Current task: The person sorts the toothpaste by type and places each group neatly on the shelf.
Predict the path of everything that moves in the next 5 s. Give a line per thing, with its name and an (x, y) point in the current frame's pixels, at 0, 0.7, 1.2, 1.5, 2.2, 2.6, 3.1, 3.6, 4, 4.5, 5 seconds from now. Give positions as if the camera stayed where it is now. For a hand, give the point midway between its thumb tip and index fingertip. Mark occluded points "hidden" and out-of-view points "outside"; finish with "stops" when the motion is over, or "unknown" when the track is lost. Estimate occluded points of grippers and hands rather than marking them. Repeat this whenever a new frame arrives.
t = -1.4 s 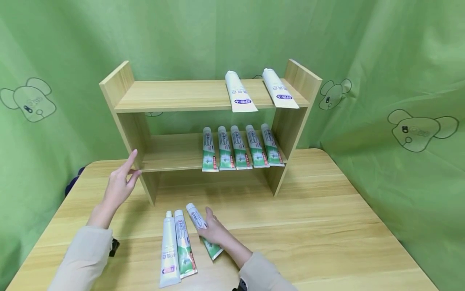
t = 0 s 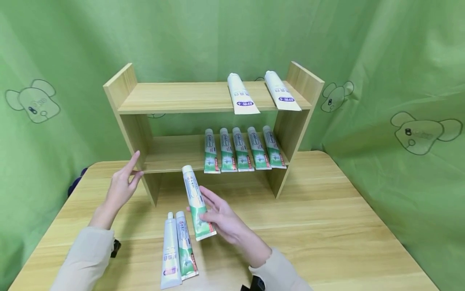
green and white toothpaste tube: (197, 202) (196, 184) (196, 180) (194, 175) (192, 170) (191, 166) (192, 160) (191, 158) (193, 155) stops
right hand: (212, 201) (211, 184) (209, 183) (207, 182) (205, 181) (203, 179) (203, 178) (201, 177) (202, 173) (204, 170) (203, 169)

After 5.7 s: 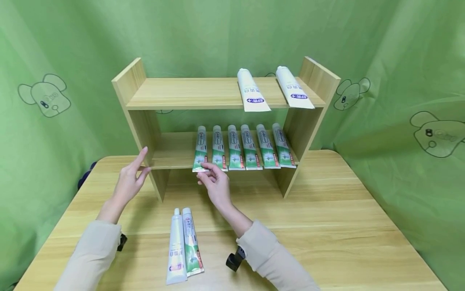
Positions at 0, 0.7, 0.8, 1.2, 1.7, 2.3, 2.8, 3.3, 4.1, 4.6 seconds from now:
right hand: (211, 169) (209, 185) (209, 186) (211, 189) (209, 196) (207, 203) (205, 212) (203, 216) (201, 223) (201, 223)

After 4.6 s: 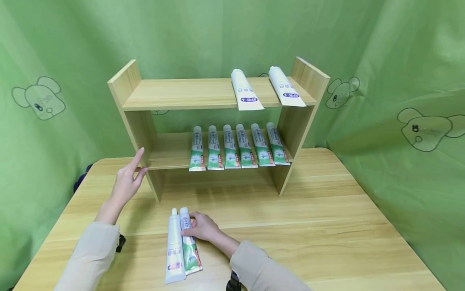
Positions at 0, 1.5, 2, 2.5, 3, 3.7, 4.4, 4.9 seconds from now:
green and white toothpaste tube: (189, 241) (193, 229) (191, 226) (192, 220) (186, 212) (177, 200) (178, 177) (176, 170)
right hand: (198, 222) (200, 210) (198, 207) (200, 204) (196, 204) (192, 200) (191, 185) (188, 180)

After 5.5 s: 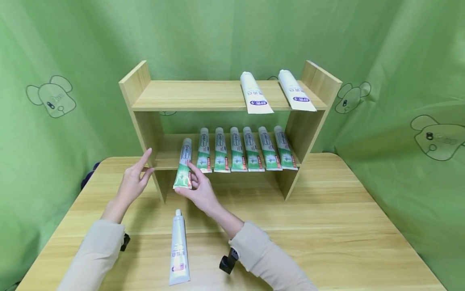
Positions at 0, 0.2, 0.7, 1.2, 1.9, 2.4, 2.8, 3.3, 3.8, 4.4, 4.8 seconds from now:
green and white toothpaste tube: (185, 164) (185, 160) (184, 157) (184, 153) stops
right hand: (194, 174) (194, 173) (191, 172) (191, 173) (188, 173) (189, 179) (194, 195) (196, 209) (194, 218) (193, 227) (193, 227)

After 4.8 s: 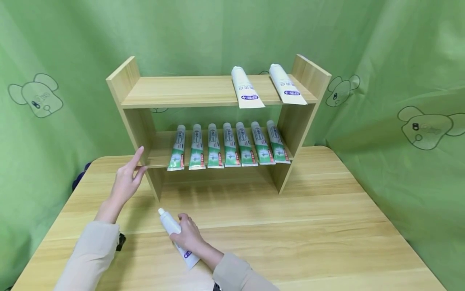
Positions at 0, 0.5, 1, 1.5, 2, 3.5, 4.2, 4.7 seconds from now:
white toothpaste tube with purple logo: (178, 238) (181, 227) (178, 221) (174, 218) (181, 203) (194, 116) (195, 110) (197, 104)
right hand: (188, 224) (189, 212) (187, 206) (186, 206) (195, 191) (212, 115) (213, 107) (215, 111)

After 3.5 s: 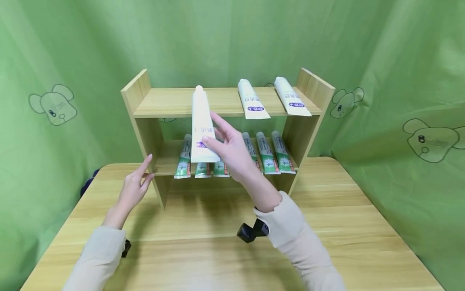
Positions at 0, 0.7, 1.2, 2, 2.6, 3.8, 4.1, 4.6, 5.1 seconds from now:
white toothpaste tube with purple logo: (203, 125) (204, 119) (205, 113) (205, 111) (204, 105) (202, 99) stops
right hand: (219, 125) (220, 117) (222, 120) (220, 119) (218, 113) (216, 108) (216, 107) (221, 110) (228, 128)

